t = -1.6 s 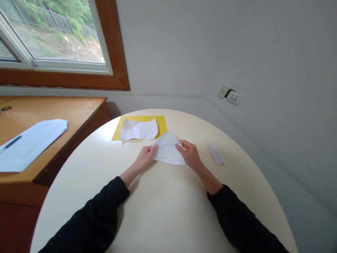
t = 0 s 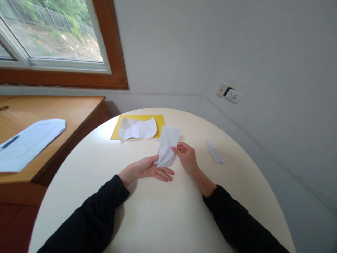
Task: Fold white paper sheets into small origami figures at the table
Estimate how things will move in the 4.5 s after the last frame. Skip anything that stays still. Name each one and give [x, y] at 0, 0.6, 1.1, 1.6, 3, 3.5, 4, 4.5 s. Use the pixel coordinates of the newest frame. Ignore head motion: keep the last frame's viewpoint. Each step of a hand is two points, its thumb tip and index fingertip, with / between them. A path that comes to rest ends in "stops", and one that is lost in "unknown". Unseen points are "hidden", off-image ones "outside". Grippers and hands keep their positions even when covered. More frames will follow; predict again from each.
left hand: [163, 155]/[174, 169] [164, 155]/[162, 155] [157, 154]/[155, 158] [156, 155]/[156, 158] [156, 149]/[155, 157] [155, 147]/[153, 151] [156, 147]/[157, 148] [159, 150]/[158, 149]
right hand: [171, 147]/[173, 147] [173, 146]/[177, 141] [171, 152]/[175, 140] [169, 156]/[173, 154] [166, 156]/[167, 158] [168, 160]/[161, 155] [171, 167]/[157, 156] [168, 165]/[155, 159]

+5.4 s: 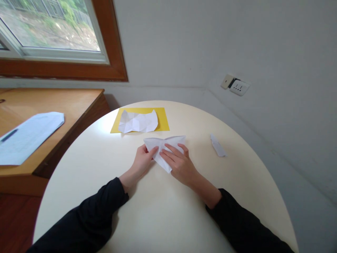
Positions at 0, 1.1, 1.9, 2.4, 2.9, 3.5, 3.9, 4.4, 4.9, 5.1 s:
folded white origami paper: [165, 150] [167, 162] [170, 173] [162, 174] [164, 168] [165, 165] [164, 166] [160, 188] [152, 210] [159, 228]
left hand: [160, 147]/[159, 146] [164, 151]/[164, 154] [165, 162]/[168, 162] [164, 170]/[169, 169] [164, 169]/[168, 170] [167, 164]/[170, 166] [166, 164]/[169, 166] [166, 191]/[166, 186] [151, 215]/[152, 206] [156, 228]/[157, 220]
right hand: [168, 159]/[159, 156] [174, 150]/[172, 151] [187, 162]/[172, 158] [177, 174]/[178, 177] [171, 169]/[169, 168] [169, 168]/[164, 152] [167, 168]/[169, 151] [169, 189]/[171, 166] [181, 223]/[172, 208] [184, 240]/[173, 222]

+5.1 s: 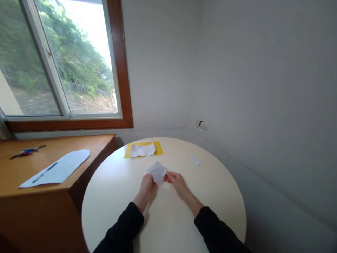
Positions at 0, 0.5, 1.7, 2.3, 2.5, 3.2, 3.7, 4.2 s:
folded white origami paper: [157, 172] [168, 174] [169, 182] [163, 176] stops
left hand: [156, 171]/[157, 171] [167, 177]/[165, 181] [163, 174]/[164, 169] [159, 172]/[160, 171] [159, 170]/[162, 170] [163, 174]/[164, 175] [163, 174]/[163, 177] [161, 170]/[161, 173]
right hand: [166, 169]/[164, 174] [173, 168]/[172, 172] [171, 170]/[170, 172] [168, 174]/[167, 164] [167, 176]/[165, 167] [169, 172]/[167, 173] stops

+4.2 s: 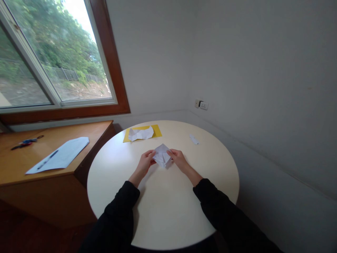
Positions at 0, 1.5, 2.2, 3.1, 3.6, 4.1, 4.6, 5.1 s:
left hand: [157, 151]/[158, 153] [155, 156]/[157, 152] [155, 154]/[155, 151] [155, 154]/[154, 151] [155, 155]/[154, 151] [156, 154]/[153, 151] [160, 156]/[158, 155] [161, 158]/[159, 158]
right hand: [166, 151]/[165, 154] [167, 158]/[162, 153] [167, 159]/[161, 154] [165, 156]/[165, 151] [165, 156]/[165, 151] [165, 154]/[165, 150] [162, 157]/[163, 156] [162, 156]/[163, 157]

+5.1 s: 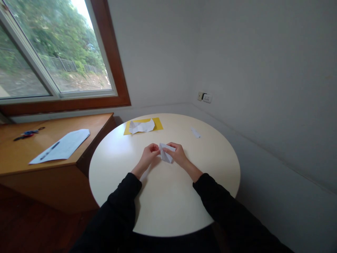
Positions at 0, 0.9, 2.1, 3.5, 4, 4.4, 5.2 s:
left hand: [163, 151]/[160, 151] [163, 149]/[162, 148] [161, 152]/[162, 144] [158, 149]/[159, 143] [156, 149]/[159, 143] [157, 149]/[159, 143] [159, 150]/[160, 143]
right hand: [164, 149]/[165, 149] [164, 148]/[167, 146] [169, 144]/[169, 143] [167, 149]/[164, 142] [166, 152]/[163, 143] [166, 150]/[164, 143] [167, 149]/[164, 146]

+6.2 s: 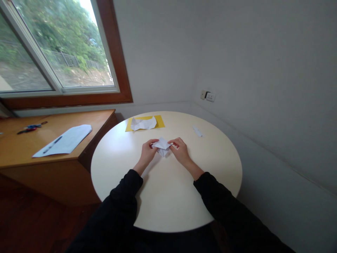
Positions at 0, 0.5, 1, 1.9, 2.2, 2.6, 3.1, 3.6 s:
left hand: [158, 147]/[160, 141] [157, 147]/[160, 143] [158, 146]/[160, 142] [158, 148]/[158, 139] [158, 147]/[159, 139] [157, 147]/[157, 137] [161, 144]/[156, 135] [155, 140]/[154, 135]
right hand: [171, 146]/[168, 144] [169, 146]/[166, 144] [169, 145]/[166, 144] [167, 147]/[164, 143] [167, 147]/[164, 143] [165, 149]/[162, 146] [168, 145]/[166, 143] [170, 142]/[169, 142]

